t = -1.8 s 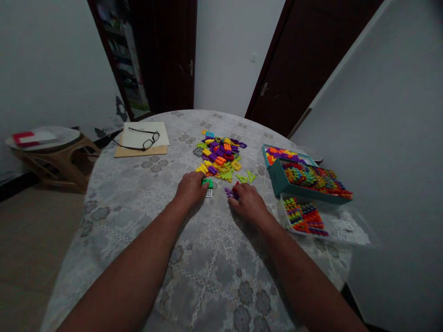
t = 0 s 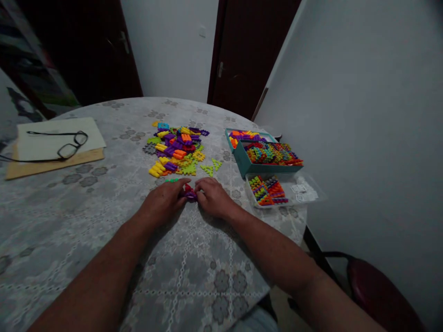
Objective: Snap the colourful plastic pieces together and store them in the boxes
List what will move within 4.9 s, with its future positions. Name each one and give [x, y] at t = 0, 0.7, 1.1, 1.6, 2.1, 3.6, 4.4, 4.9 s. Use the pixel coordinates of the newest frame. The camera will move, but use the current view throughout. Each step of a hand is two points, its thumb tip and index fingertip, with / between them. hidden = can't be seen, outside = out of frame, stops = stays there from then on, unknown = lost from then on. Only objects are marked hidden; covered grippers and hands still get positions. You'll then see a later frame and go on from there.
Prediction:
red triangular plastic piece: [188, 189] [193, 186] [198, 181] [196, 182] [192, 191] [195, 196] stops
purple triangular plastic piece: [190, 196] [193, 195] [193, 193] [187, 187] [186, 188] hidden hidden hidden
lime triangular plastic piece: [208, 170] [208, 170] [208, 170] [208, 170] [208, 170] [192, 189] stops
lime triangular plastic piece: [217, 164] [217, 164] [217, 164] [217, 164] [217, 164] [217, 164] [216, 164] [213, 177]
left hand: [185, 198]/[190, 184] [185, 197]/[193, 186] [185, 195]/[192, 180] [184, 191]/[189, 182] [183, 190]/[191, 184] [186, 199]/[192, 186] [188, 200]/[190, 199] [188, 200]/[190, 199]
right hand: [199, 194]/[194, 194] [199, 195]/[195, 190] [203, 186]/[197, 177] [200, 181]/[198, 175] [195, 187]/[196, 184] [202, 192]/[196, 192] [210, 177]/[212, 167] [215, 182]/[214, 175]

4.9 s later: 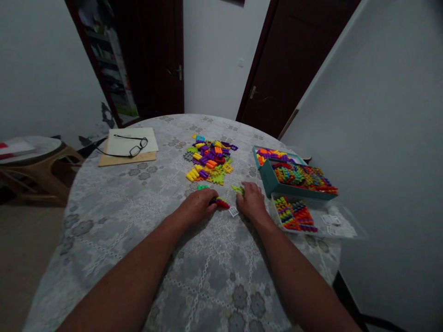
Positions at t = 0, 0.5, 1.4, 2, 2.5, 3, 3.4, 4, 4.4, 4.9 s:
red triangular plastic piece: [223, 205] [223, 204] [221, 202] [215, 202] [221, 197] [223, 193] [273, 174] [323, 208] [315, 222] [308, 221]
lime triangular plastic piece: [221, 198] [221, 198] [219, 198] [213, 199] [220, 194] [225, 189] [275, 171] [324, 204] [316, 219] [308, 216]
lime triangular plastic piece: [238, 189] [236, 191] [220, 195] [214, 197] [221, 193] [226, 188] [277, 170] [325, 202] [316, 218] [309, 215]
left hand: [215, 206]/[218, 205] [216, 205]/[218, 204] [214, 204]/[219, 197] [200, 193]/[211, 186] [205, 198]/[205, 190] [203, 193]/[203, 185] [202, 191]/[200, 183] stops
right hand: [240, 193]/[240, 187] [240, 196]/[236, 184] [227, 198]/[219, 192] [220, 204]/[216, 194] [226, 198]/[223, 190] [227, 196]/[225, 188] [279, 179]/[277, 171] [330, 211]/[324, 203] [326, 226]/[316, 217] [318, 221]/[309, 213]

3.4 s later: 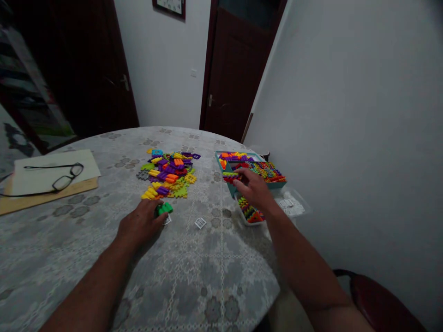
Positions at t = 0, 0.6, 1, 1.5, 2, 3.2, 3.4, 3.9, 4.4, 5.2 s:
red triangular plastic piece: [230, 179] [276, 198] [274, 212] [269, 212] hidden hidden hidden hidden hidden hidden
lime triangular plastic piece: [230, 175] [276, 195] [273, 209] [268, 209] hidden hidden hidden hidden hidden hidden
lime triangular plastic piece: [231, 174] [276, 193] [273, 208] [268, 208] hidden hidden hidden hidden hidden hidden
left hand: [165, 212]/[162, 203] [165, 211]/[162, 204] [165, 210]/[161, 203] [164, 211]/[161, 203] [166, 211]/[161, 204] [163, 219]/[168, 205] [158, 221]/[167, 208] [160, 218]/[167, 211] [163, 216]/[168, 209] [160, 213]/[164, 209]
right hand: [235, 182]/[233, 175] [281, 200]/[277, 194] [282, 213]/[274, 208] [275, 210]/[269, 206] [263, 201]/[264, 201] [193, 212]/[191, 206] [186, 203]/[182, 195] [181, 201]/[182, 197] [186, 192]/[186, 191] [186, 195]/[183, 189]

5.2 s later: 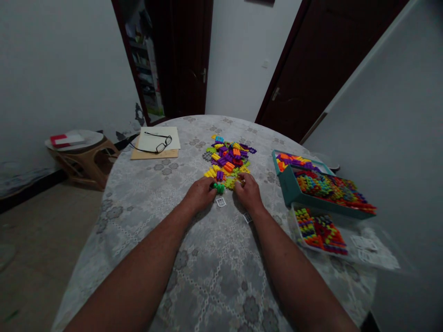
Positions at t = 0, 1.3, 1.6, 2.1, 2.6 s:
green ribbed plastic block: [219, 187] [208, 175] [208, 176] [210, 173] [211, 173]
orange ribbed plastic block: [229, 167] [217, 176] [216, 179] [222, 176] [218, 178]
left hand: [215, 190]/[218, 188] [207, 179]/[207, 181] [207, 179]/[208, 181] [210, 176]/[210, 175] [214, 177]/[215, 172]
right hand: [239, 183]/[236, 176] [216, 182]/[217, 174] [215, 185]/[213, 177] [219, 179]/[218, 171] [215, 183]/[213, 172]

